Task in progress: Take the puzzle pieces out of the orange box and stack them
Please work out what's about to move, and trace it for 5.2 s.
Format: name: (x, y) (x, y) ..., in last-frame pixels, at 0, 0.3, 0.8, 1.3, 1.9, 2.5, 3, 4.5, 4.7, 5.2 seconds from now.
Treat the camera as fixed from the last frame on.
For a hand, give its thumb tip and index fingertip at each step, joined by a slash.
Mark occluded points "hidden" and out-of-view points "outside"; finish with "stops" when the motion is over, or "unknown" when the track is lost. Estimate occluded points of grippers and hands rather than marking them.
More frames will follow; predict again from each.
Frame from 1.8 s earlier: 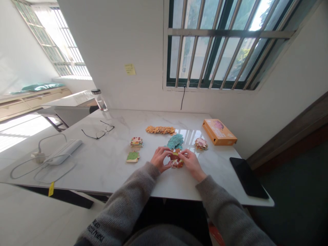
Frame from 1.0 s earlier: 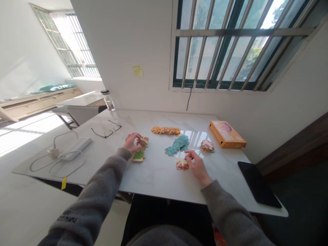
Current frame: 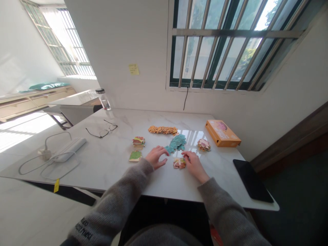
red, white and green puzzle piece: (179, 162) (180, 162) (179, 156) (181, 157) (178, 158) (169, 149) (137, 139) stops
left hand: (165, 159)/(168, 156) (177, 167)/(179, 161) (175, 162)/(174, 157) (177, 166)/(180, 161) (176, 163)/(178, 157) (167, 154)/(167, 151) (136, 142)/(136, 136) (176, 167)/(178, 161) (174, 164)/(175, 159) (175, 162)/(177, 157)
right hand: (187, 157)/(181, 155) (186, 157)/(181, 155) (182, 156)/(180, 151) (183, 155)/(180, 149) (184, 154)/(182, 152) (186, 153)/(184, 149) (184, 154)/(183, 148) stops

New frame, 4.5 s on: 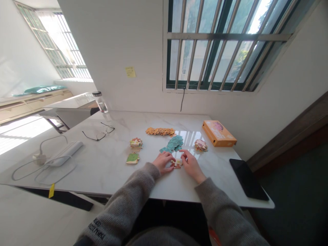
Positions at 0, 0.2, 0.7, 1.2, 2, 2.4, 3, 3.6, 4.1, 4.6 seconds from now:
cream and brown puzzle piece: (177, 163) (177, 159) (177, 159) (175, 156) (175, 158) (162, 156) (136, 142) stops
left hand: (173, 168)/(175, 162) (172, 165)/(172, 160) (172, 163)/(174, 158) (173, 163)/(171, 158) (167, 163)/(169, 160) (156, 161)/(156, 159) (132, 145)/(132, 143) (132, 143)/(132, 142) (173, 166)/(175, 158) (171, 166)/(171, 160)
right hand: (183, 156)/(179, 151) (182, 155)/(179, 151) (180, 155)/(178, 149) (176, 159)/(176, 148) (181, 154)/(180, 150) (181, 155)/(178, 152) (180, 156)/(177, 152) (181, 156)/(178, 152) (183, 157)/(178, 154) (179, 158)/(176, 153)

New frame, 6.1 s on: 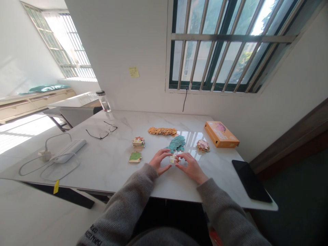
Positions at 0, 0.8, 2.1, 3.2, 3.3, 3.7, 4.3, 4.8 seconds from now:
cream puzzle piece with brown patches: (174, 159) (133, 155) stops
bunch of teal-backed puzzle pieces: (176, 143) (176, 143) (176, 143) (173, 150) (173, 151) (172, 156) (173, 155) (172, 152)
left hand: (169, 164)/(172, 157) (126, 154)/(126, 156) (129, 160)/(130, 154) (168, 157)/(169, 155) (171, 159)/(170, 155) (175, 165)/(170, 154) (175, 165)/(171, 154) (171, 159)/(170, 151)
right hand: (176, 164)/(176, 158) (135, 160)/(136, 155) (147, 160)/(145, 154) (175, 146)/(176, 141) (175, 146)/(175, 142) (174, 148)/(175, 142) (174, 149)/(174, 145) (176, 154)/(176, 142)

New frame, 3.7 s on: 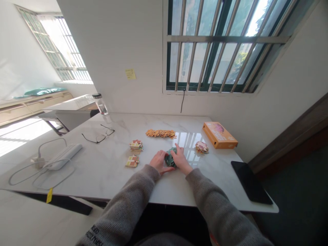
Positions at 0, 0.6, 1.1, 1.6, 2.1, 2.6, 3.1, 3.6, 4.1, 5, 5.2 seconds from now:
left hand: (174, 168)/(168, 157) (174, 168)/(170, 156) (170, 162)/(168, 154) (169, 163)/(166, 154) (168, 161)/(166, 151) (168, 158)/(167, 149) (166, 149)/(166, 144) (166, 147)/(167, 143) (167, 158)/(169, 154) (171, 156)/(168, 153) (175, 160)/(173, 157)
right hand: (172, 150)/(173, 145) (172, 151)/(172, 147) (175, 157)/(175, 145) (169, 158)/(169, 151) (173, 161)/(168, 148) (173, 154)/(171, 150) (175, 148)/(172, 144) (176, 148)/(174, 144) (174, 156)/(173, 151) (176, 151)/(176, 144) (176, 151)/(175, 145)

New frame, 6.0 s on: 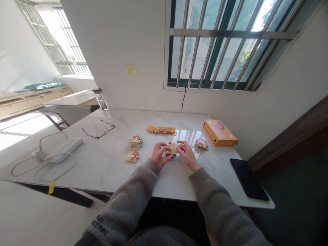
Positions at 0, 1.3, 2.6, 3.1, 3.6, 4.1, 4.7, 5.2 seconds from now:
yellow and pink puzzle piece: (173, 148) (152, 143) (137, 139) stops
left hand: (172, 155)/(171, 151) (148, 150)/(149, 147) (132, 143)/(134, 140) (148, 142)/(151, 140) (168, 156)/(173, 146) (166, 148)/(166, 144) (168, 151)/(170, 146) (167, 158)/(171, 151)
right hand: (177, 148)/(177, 142) (179, 147)/(176, 143) (180, 147)/(178, 142) (175, 154)/(172, 147) (175, 155)/(173, 149) (173, 154)/(172, 147) (173, 151)/(171, 147) (174, 148)/(173, 147)

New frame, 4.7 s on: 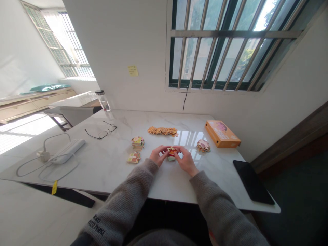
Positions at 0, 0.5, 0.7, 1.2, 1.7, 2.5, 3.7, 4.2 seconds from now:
red and orange puzzle piece: (172, 150) (173, 151) (173, 151) (160, 145) (137, 138) stops
left hand: (169, 152)/(171, 147) (169, 159)/(173, 152) (170, 159)/(173, 152) (155, 152)/(158, 148) (132, 143)/(133, 140) (133, 143)/(135, 138) (168, 149)/(167, 147) (167, 149)/(165, 148)
right hand: (175, 152)/(173, 148) (175, 150)/(175, 149) (175, 150)/(175, 149) (181, 147)/(179, 144) (180, 149)/(177, 146) (178, 150)/(175, 148) (171, 157)/(171, 148) (173, 158)/(169, 154)

